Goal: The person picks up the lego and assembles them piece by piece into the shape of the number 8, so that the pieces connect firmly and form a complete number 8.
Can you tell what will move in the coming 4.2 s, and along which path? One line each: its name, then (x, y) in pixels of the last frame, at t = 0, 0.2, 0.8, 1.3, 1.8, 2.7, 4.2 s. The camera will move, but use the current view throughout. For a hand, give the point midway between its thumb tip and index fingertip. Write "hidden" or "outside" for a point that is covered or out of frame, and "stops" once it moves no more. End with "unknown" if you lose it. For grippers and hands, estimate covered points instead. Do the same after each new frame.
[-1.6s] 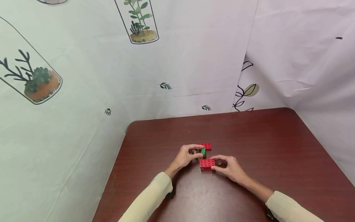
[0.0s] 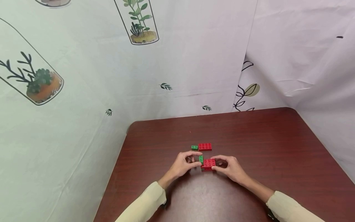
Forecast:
right hand: (210, 166) (210, 166) (210, 165) (210, 166) (210, 166) (209, 166) (201, 150)

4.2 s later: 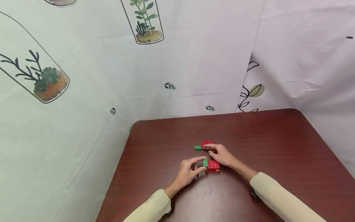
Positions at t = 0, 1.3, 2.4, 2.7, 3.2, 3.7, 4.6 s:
small green lego brick: (198, 147) (191, 149) (190, 151) (190, 152) (191, 147) (198, 140) (215, 148)
right hand: (204, 151) (192, 151) (188, 154) (188, 153) (190, 149) (196, 142) (213, 151)

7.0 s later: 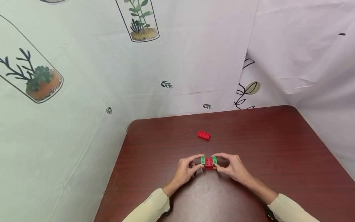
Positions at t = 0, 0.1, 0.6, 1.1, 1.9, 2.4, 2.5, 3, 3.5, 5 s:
red lego brick: (204, 135) (204, 135) (204, 135) (204, 135) (204, 135) (204, 135) (204, 135) (207, 137) (206, 139) (210, 152)
left hand: (202, 163) (202, 163) (202, 163) (203, 157) (196, 132) (199, 133) (199, 134) (201, 136) (200, 138) (203, 154)

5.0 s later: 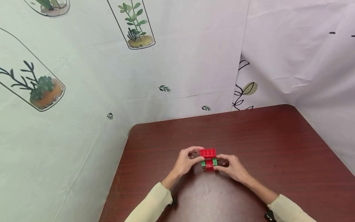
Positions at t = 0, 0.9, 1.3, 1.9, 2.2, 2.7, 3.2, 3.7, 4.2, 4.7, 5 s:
left hand: (203, 155) (203, 162) (203, 162) (203, 162) (203, 163) (203, 162) (202, 162) (202, 163) (202, 163) (200, 166) (201, 167)

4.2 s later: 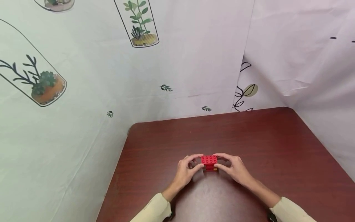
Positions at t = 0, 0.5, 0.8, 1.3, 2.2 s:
red lego brick: (209, 160) (209, 160) (209, 160) (209, 159) (208, 147)

